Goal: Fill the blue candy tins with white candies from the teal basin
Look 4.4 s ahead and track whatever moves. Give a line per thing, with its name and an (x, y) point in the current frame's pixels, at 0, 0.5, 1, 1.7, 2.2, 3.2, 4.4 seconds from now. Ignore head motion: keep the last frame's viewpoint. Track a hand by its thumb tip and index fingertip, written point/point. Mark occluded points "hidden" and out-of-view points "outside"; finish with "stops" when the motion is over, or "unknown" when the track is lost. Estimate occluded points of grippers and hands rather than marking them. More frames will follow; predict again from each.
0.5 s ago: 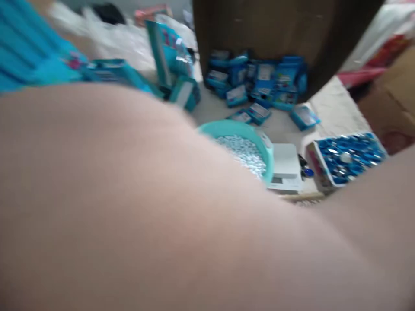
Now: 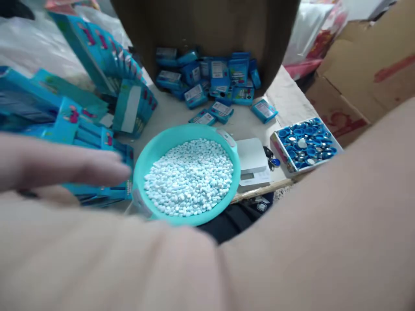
blue candy tin: hidden (98, 121) (97, 129) (102, 125) (103, 122) (104, 110) (103, 100)

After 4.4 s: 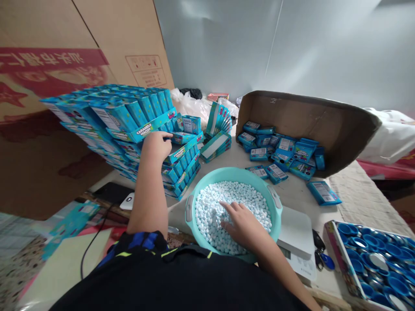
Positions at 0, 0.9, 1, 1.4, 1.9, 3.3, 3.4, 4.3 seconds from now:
left hand: (169, 141)/(172, 136) (170, 146)/(171, 138) (170, 148)/(172, 139) (168, 149)/(169, 136) (170, 139)/(177, 131) (179, 128)/(186, 124) (178, 128)/(184, 121) (175, 160)/(170, 166)
right hand: (224, 223)/(220, 202) (224, 221)/(222, 203) (224, 221)/(222, 203) (223, 221)/(221, 202) (223, 221)/(222, 205) (224, 224)/(221, 213) stops

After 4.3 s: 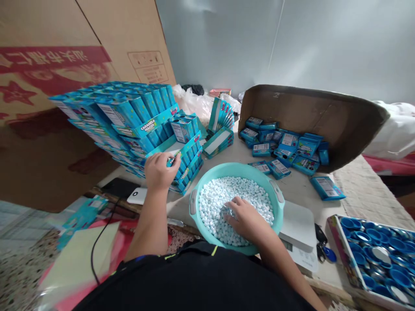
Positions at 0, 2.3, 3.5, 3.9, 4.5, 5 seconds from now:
blue candy tin: (261, 168) (261, 168) (261, 168) (264, 166) (266, 165) (258, 137)
left hand: (178, 156)/(173, 161) (262, 168)/(257, 167) (266, 171)/(254, 166) (265, 168)/(262, 164) (271, 170)/(261, 162) (259, 132)/(256, 131)
right hand: (227, 217)/(224, 208) (226, 208)/(230, 206) stops

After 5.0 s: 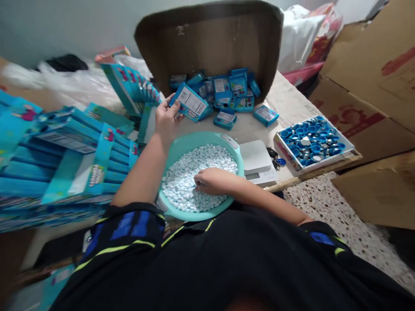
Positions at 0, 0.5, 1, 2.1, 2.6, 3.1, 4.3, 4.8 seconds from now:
blue candy tin: (190, 103) (174, 154) (155, 169) (175, 159) (175, 158) (176, 158) (173, 156) (170, 158)
left hand: (179, 96)/(177, 96) (170, 165)/(166, 146) (146, 168)/(170, 144) (181, 159)/(179, 147) (180, 160)/(173, 151) (181, 162)/(173, 152) (174, 153)/(161, 153) (170, 150)/(155, 151)
right hand: (196, 189)/(198, 187) (188, 171)/(189, 141) (180, 149)/(162, 138) (201, 185)/(191, 162) (199, 175)/(192, 163) (194, 174)/(198, 165) (183, 172)/(192, 157) unknown

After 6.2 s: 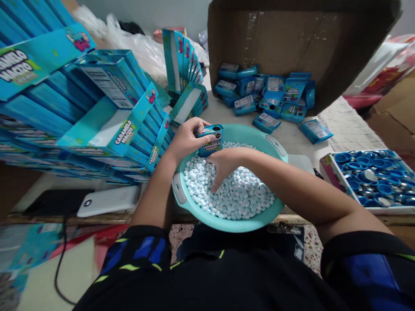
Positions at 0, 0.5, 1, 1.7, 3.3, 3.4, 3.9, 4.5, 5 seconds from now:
blue candy tin: (209, 140) (210, 140) (212, 141) (211, 140) (214, 145) stops
handful of white candies: hidden hidden hidden (215, 166) (229, 122) stops
left hand: (214, 138)/(198, 135) (214, 139)/(200, 135) (215, 140)/(202, 135) (214, 138)/(202, 134) (220, 148)/(205, 141) stops
right hand: (213, 195)/(208, 168) (216, 199)/(208, 175) (221, 200)/(212, 177) (216, 178)/(212, 171) (209, 105)/(219, 113) (209, 104)/(220, 113) (209, 108)/(219, 116) (216, 102)/(227, 114) (207, 114)/(219, 119)

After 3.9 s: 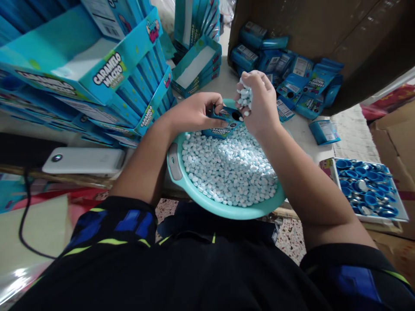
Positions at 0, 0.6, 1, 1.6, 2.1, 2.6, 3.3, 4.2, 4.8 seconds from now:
right hand: (228, 70)/(235, 87) (239, 63)/(245, 87) (224, 78)/(234, 91) (248, 52)/(245, 86) (251, 47)/(246, 89) (250, 47)/(236, 92) (235, 72)/(233, 83) (228, 107)/(221, 103) (228, 109)/(220, 103)

